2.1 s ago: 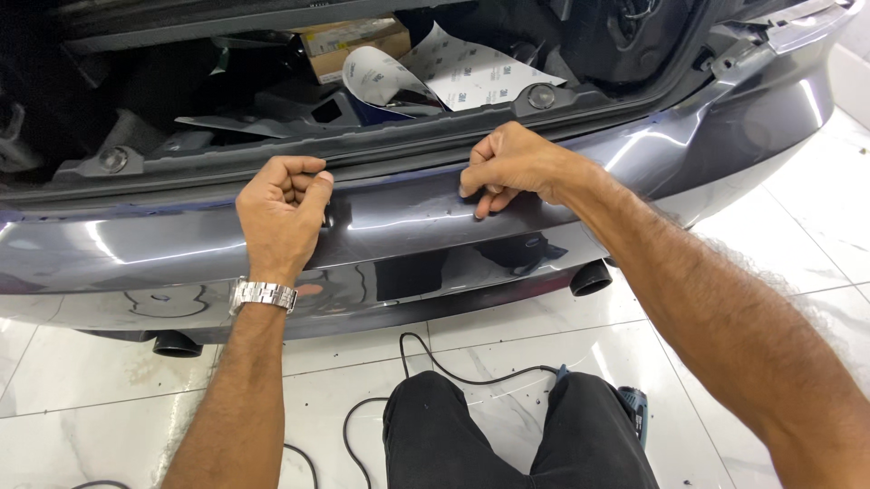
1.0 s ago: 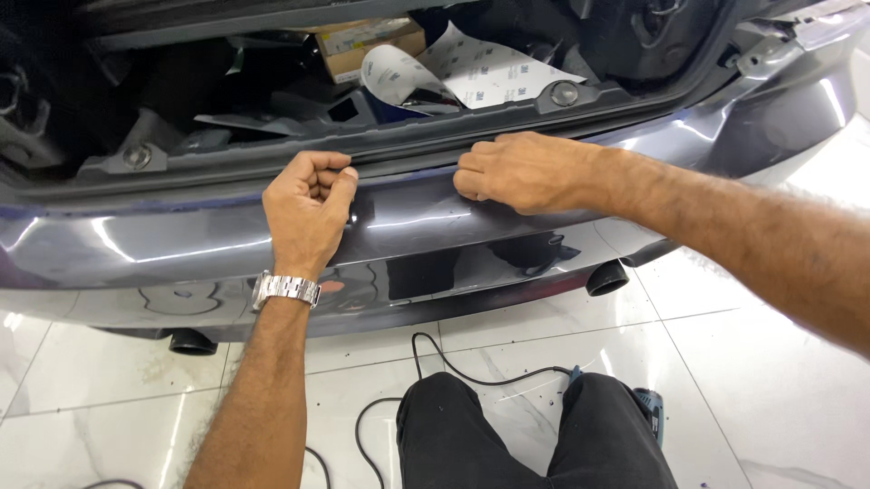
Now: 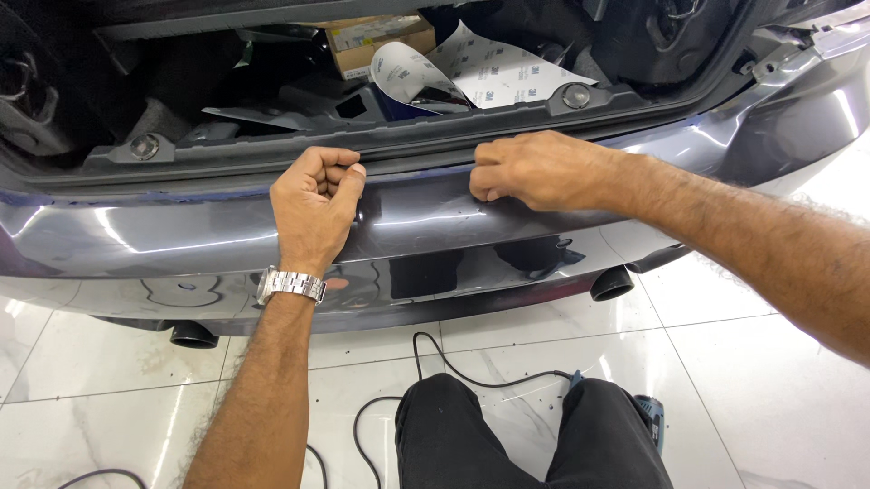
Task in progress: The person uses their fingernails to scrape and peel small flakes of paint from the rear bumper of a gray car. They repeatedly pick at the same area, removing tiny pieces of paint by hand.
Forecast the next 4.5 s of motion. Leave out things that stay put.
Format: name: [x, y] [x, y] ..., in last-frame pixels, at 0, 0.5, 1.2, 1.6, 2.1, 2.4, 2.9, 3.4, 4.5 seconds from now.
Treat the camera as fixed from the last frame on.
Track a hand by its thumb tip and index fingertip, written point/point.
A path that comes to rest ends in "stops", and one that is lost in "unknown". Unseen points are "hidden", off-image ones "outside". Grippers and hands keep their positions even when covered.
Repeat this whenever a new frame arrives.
left hand: [356, 169]/[357, 159] [354, 172]/[356, 160] [354, 165]/[356, 154] [396, 179]/[394, 163] [536, 298]/[562, 251] [492, 257]/[497, 190] [499, 288]/[509, 212] [522, 279]/[512, 193] [451, 199]/[449, 179]
right hand: [486, 197]/[491, 196] [492, 198]/[503, 196] [536, 162]/[536, 151] [557, 136]/[578, 116] [562, 129]/[578, 112] [556, 141]/[567, 125] [570, 131]/[575, 125] [576, 137]/[585, 137] [532, 163]/[542, 161]

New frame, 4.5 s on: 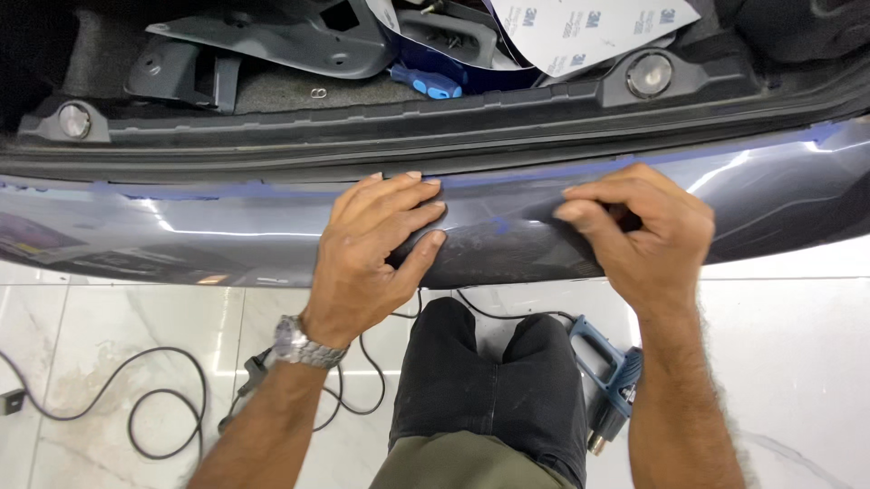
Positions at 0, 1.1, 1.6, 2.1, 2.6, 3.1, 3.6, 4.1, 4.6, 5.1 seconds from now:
left hand: [443, 236]/[443, 210] [434, 228]/[436, 212] [434, 229]/[434, 210] [438, 232]/[439, 210] [441, 232]/[441, 210] [441, 232]/[441, 210] [441, 232]/[441, 210] [440, 234]/[439, 210] [441, 234]/[441, 210] [519, 323]/[506, 245]
right hand: [555, 200]/[571, 196] [491, 202]/[478, 207] [486, 197]/[476, 206] [482, 210]/[480, 211] [487, 209]/[478, 208] [479, 216]/[468, 205] [476, 215]/[474, 213] [477, 217]/[468, 206] [465, 214]/[465, 204] [485, 175]/[485, 164]

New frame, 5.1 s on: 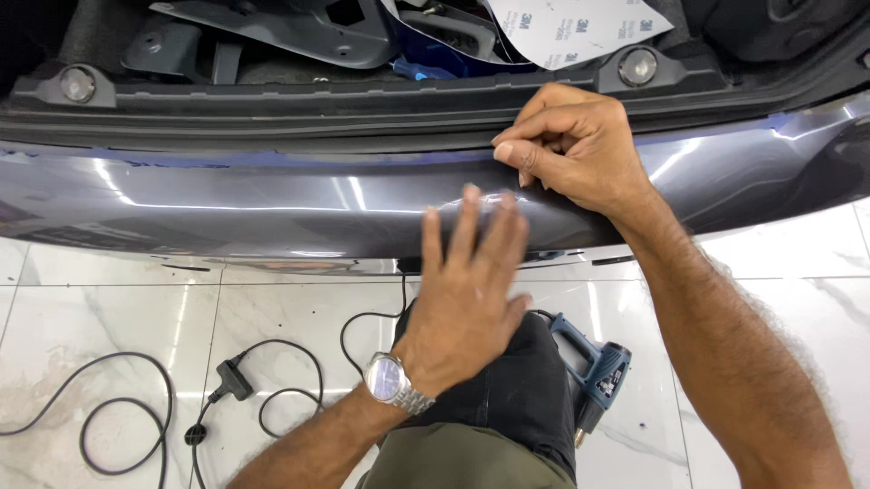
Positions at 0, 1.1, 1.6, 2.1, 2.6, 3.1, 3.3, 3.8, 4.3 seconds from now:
left hand: [523, 291]/[516, 213] [400, 208]/[401, 185] [400, 208]/[402, 185] [392, 206]/[392, 187] [384, 209]/[386, 188] stops
right hand: [499, 145]/[499, 136] [489, 193]/[495, 184] [490, 185]/[494, 183] [476, 182]/[490, 179] [465, 186]/[493, 182] [446, 283]/[445, 229] [479, 285]/[483, 284] [464, 202]/[488, 207] [466, 203]/[491, 207]

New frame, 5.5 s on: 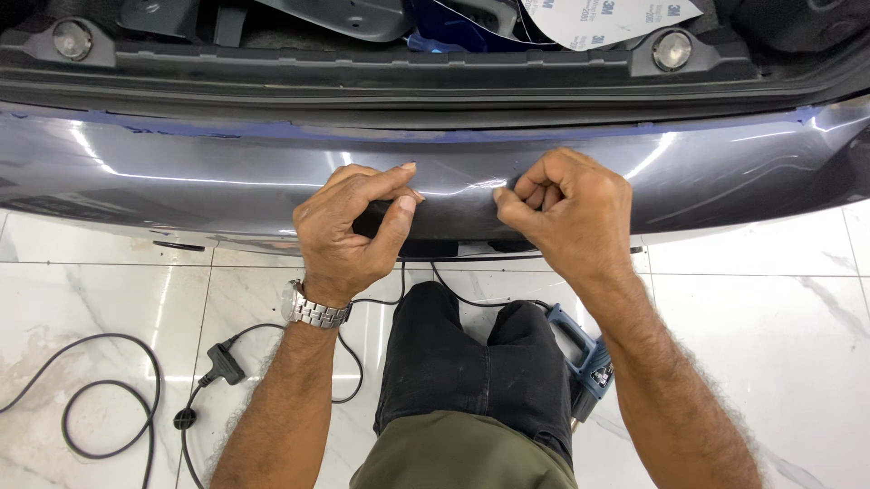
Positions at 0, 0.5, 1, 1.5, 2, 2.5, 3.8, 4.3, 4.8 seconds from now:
right hand: [494, 189]/[521, 196] [588, 189]/[598, 171] [564, 168]/[573, 161] [534, 183]/[556, 181] [532, 180]/[552, 191] [552, 183]/[561, 196] [557, 179]/[559, 187] [538, 179]/[557, 190] [557, 178]/[568, 191]

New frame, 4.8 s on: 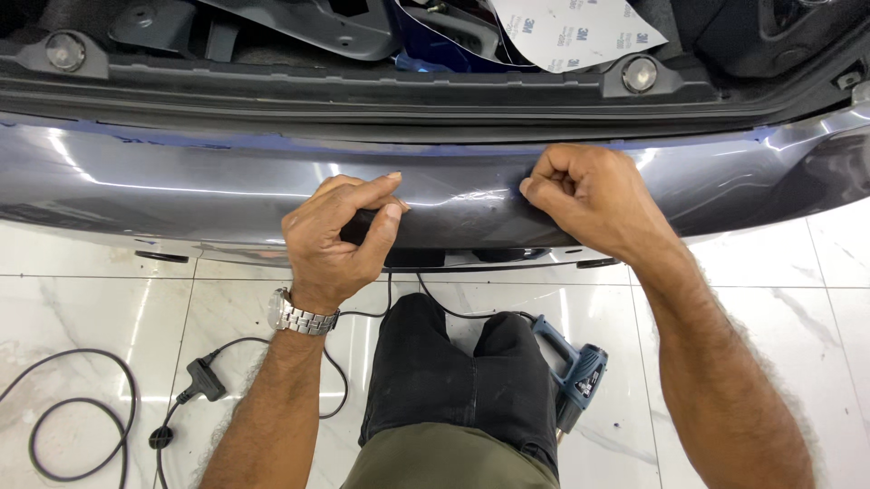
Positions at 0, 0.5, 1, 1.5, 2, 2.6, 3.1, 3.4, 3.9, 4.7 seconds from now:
right hand: [534, 191]/[544, 204] [518, 196]/[535, 205] [516, 191]/[535, 201] [518, 200]/[536, 203] [512, 197]/[528, 206] [510, 199]/[530, 199] [520, 204]/[526, 192] [505, 194]/[515, 193] [506, 190]/[521, 196] [538, 184]/[545, 186]

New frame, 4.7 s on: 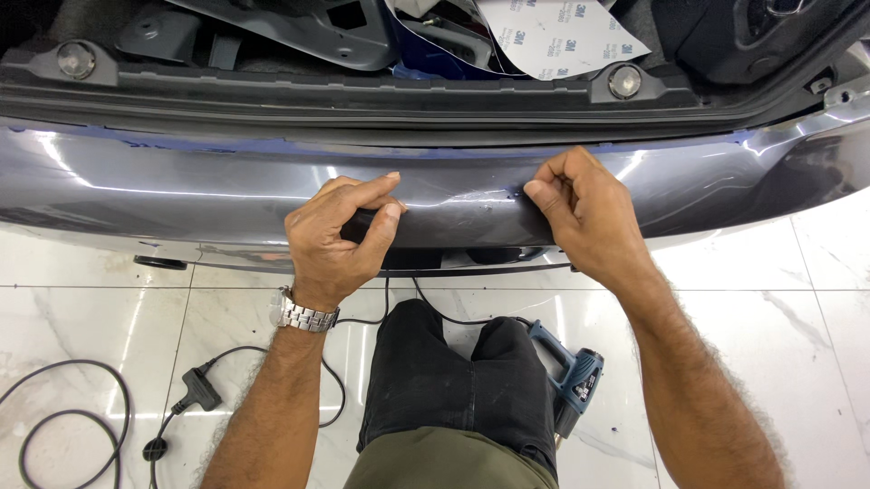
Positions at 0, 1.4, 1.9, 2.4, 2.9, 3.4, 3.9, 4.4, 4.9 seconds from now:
right hand: [533, 183]/[539, 185] [527, 201]/[530, 192] [509, 190]/[513, 191] [508, 192]/[518, 196] [528, 189]/[532, 189] [533, 196]/[551, 194] [556, 219]/[544, 219] [533, 211]/[528, 204] [541, 197]/[544, 191]

